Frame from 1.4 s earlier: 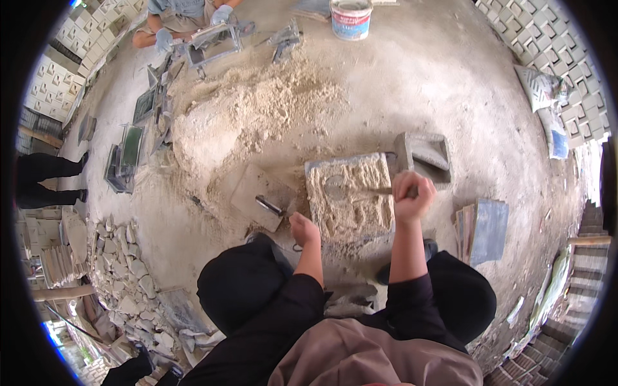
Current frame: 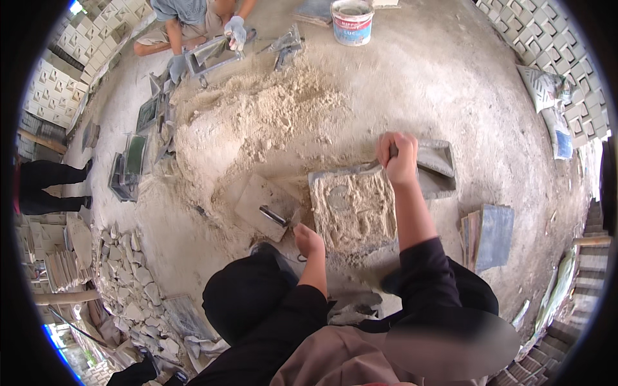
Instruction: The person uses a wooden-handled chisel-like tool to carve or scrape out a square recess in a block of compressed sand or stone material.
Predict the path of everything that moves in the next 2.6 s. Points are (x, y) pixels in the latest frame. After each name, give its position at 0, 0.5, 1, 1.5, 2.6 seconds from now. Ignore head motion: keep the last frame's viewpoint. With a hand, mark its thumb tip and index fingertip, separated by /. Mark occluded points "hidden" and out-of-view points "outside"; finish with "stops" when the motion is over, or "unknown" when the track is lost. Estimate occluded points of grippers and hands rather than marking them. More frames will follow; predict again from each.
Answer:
wooden-handled chisel tool: (393, 152) (366, 158) (346, 166) (344, 165) (378, 165)
right hand: (398, 138)/(388, 163) (370, 143)/(363, 167) (352, 145)/(343, 171) (352, 140)/(341, 167) (420, 136)/(410, 160)

